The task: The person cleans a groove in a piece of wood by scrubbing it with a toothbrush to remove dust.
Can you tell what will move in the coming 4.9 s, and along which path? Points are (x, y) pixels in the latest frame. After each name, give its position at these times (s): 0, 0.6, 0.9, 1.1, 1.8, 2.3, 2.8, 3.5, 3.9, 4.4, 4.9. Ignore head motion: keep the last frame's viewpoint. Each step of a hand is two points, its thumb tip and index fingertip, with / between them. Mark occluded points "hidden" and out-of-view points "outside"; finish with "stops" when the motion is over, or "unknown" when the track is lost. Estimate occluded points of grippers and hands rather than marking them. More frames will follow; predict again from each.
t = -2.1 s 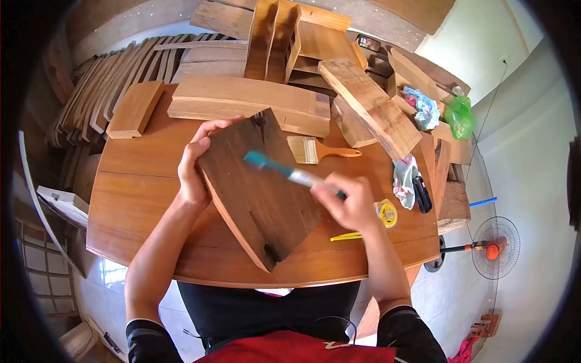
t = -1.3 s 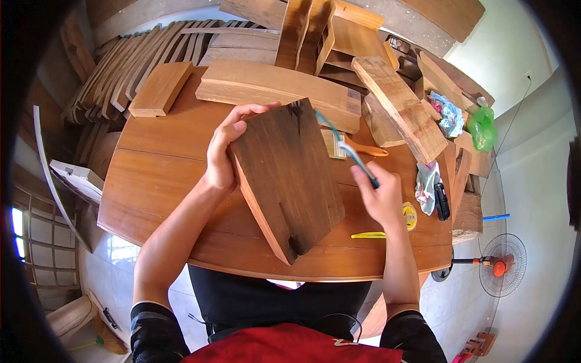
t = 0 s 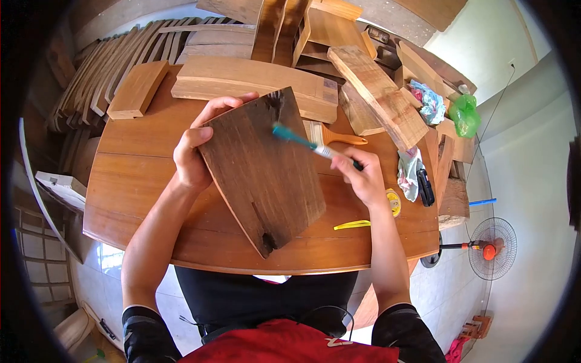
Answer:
dark brown wooden block: (262, 171) (255, 174) (254, 175) (254, 175) (255, 175) (257, 175) (259, 171) (228, 135) stops
teal and white toothbrush: (315, 147) (305, 211) (295, 215) (303, 202) (304, 175) (301, 209) (300, 201) (281, 195) (286, 198) (299, 191) (289, 196)
left hand: (200, 129)/(241, 102) (200, 120)/(242, 100) (201, 115)/(242, 99) (201, 115)/(242, 99) (201, 114)/(242, 97) (197, 113)/(239, 99) (202, 106)/(232, 98) (165, 93)/(184, 81) (165, 95)/(183, 90) stops
right hand: (332, 161)/(331, 166) (323, 206)/(329, 205) (314, 209)/(321, 205) (322, 194)/(328, 194) (319, 187)/(324, 187) (320, 206)/(326, 205) (321, 201)/(327, 202) (307, 206)/(325, 221) (311, 207)/(333, 221) (319, 200)/(337, 212) (308, 208)/(342, 222)

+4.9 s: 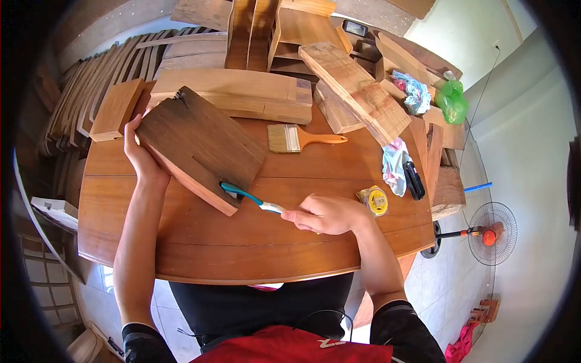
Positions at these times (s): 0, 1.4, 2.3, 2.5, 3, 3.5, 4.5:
teal and white toothbrush: (264, 204) (277, 207) (258, 200) (270, 209) (259, 206) (260, 192) (273, 193)
right hand: (284, 215)/(322, 226) (294, 218)/(323, 231) (278, 217)/(308, 227) (285, 224)/(321, 237) (278, 223)/(307, 238) (276, 210)/(303, 219) (286, 206)/(313, 214)

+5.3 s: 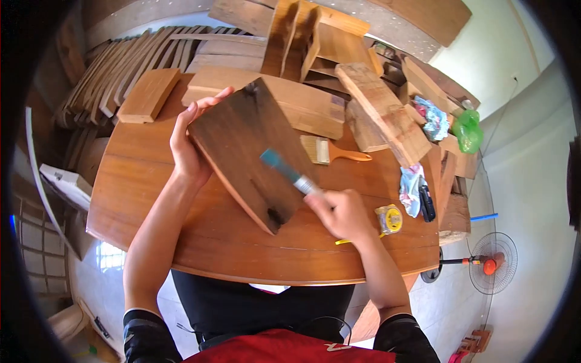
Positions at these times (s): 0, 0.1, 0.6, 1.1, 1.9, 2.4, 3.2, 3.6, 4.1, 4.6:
dark brown wooden block: (252, 152) (256, 153) (258, 157) (257, 163) stops
teal and white toothbrush: (300, 181) (287, 193) (311, 172) (323, 160) (314, 167) (313, 173) (326, 175) (321, 193) (323, 205) (325, 195)
left hand: (187, 103)/(218, 100) (195, 107)/(218, 99) (199, 111)/(219, 104) (201, 110)/(220, 105) (198, 109)/(220, 98) (199, 111)/(224, 101) (203, 111)/(224, 105) stops
right hand: (306, 200)/(324, 213) (300, 208)/(315, 213) (316, 190)/(335, 209) (323, 183)/(343, 201) (321, 191)/(340, 209) (325, 188)/(347, 210) (336, 188)/(356, 208) (334, 200)/(356, 215) (336, 210)/(363, 220) (340, 201)/(362, 215)

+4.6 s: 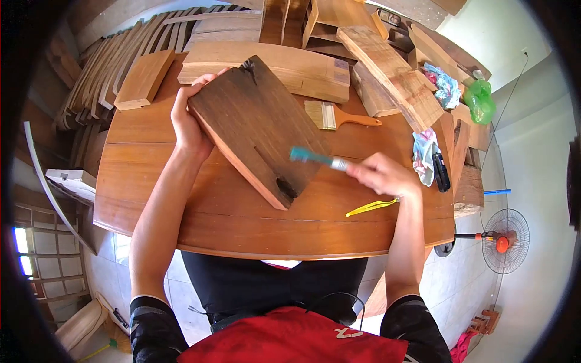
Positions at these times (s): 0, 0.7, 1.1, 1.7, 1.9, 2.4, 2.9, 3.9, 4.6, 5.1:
teal and white toothbrush: (333, 162) (332, 147) (334, 162) (347, 136) (339, 158) (340, 155) (347, 139) (339, 149) (345, 144) (322, 170)
left hand: (196, 80)/(215, 72) (196, 83)/(215, 75) (197, 83)/(214, 77) (194, 83)/(213, 76) (196, 83)/(216, 75) (193, 82)/(212, 75) (195, 84)/(214, 77) (196, 81)/(217, 76) (188, 81)/(212, 82) (185, 82)/(213, 78)
right hand: (349, 167)/(373, 183) (351, 156)/(351, 156) (354, 160)/(353, 161) (362, 144)/(367, 149) (356, 158)/(361, 160) (358, 157)/(362, 159) (364, 147)/(371, 151) (350, 155)/(365, 162) (349, 155)/(357, 154) (331, 171)/(338, 163)

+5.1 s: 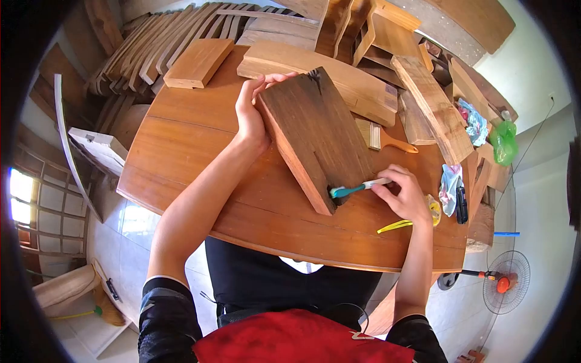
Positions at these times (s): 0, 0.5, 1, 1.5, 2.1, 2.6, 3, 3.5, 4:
teal and white toothbrush: (365, 185) (380, 173) (389, 160) (376, 165) stops
left hand: (258, 75)/(285, 78) (254, 75)/(283, 79) (254, 75)/(286, 78) (255, 75)/(285, 79) (253, 75)/(285, 77) (256, 76)/(285, 79) (255, 76)/(284, 79) (254, 75)/(284, 77) (242, 68)/(291, 73)
right hand: (374, 187)/(379, 181) (386, 177)/(392, 175) (393, 166)/(403, 176) (382, 170)/(394, 179) (388, 168)/(397, 180) stops

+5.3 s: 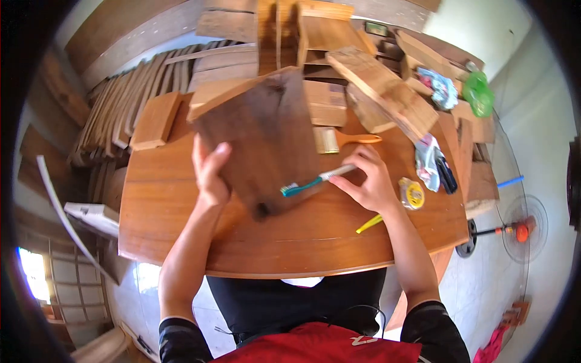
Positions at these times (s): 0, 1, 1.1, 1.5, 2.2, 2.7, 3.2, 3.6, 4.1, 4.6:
dark brown wooden block: (259, 141) (276, 205) (276, 205) (249, 213) (262, 205) (265, 202) (260, 196) (258, 195) (247, 215) (274, 204)
teal and white toothbrush: (321, 178) (337, 183) (331, 195) (316, 192) (307, 200) (308, 204) (323, 170) (338, 146) (330, 168) (329, 186)
left hand: (221, 149)/(221, 118) (245, 137)/(273, 139) (247, 136)/(275, 138) (227, 133)/(260, 137) (238, 129)/(274, 136) (236, 128)/(266, 134) (230, 124)/(260, 125) (225, 124)/(262, 124) (222, 133)/(255, 139) (237, 137)/(273, 142)
right hand: (333, 179)/(347, 167) (341, 188)/(344, 182) (335, 202)/(337, 194) (324, 193)/(334, 173) (321, 197)/(328, 183) (319, 194)/(324, 186) (341, 159)/(341, 155) (341, 159)/(344, 155) (340, 172)/(340, 160) (337, 186)/(331, 177)

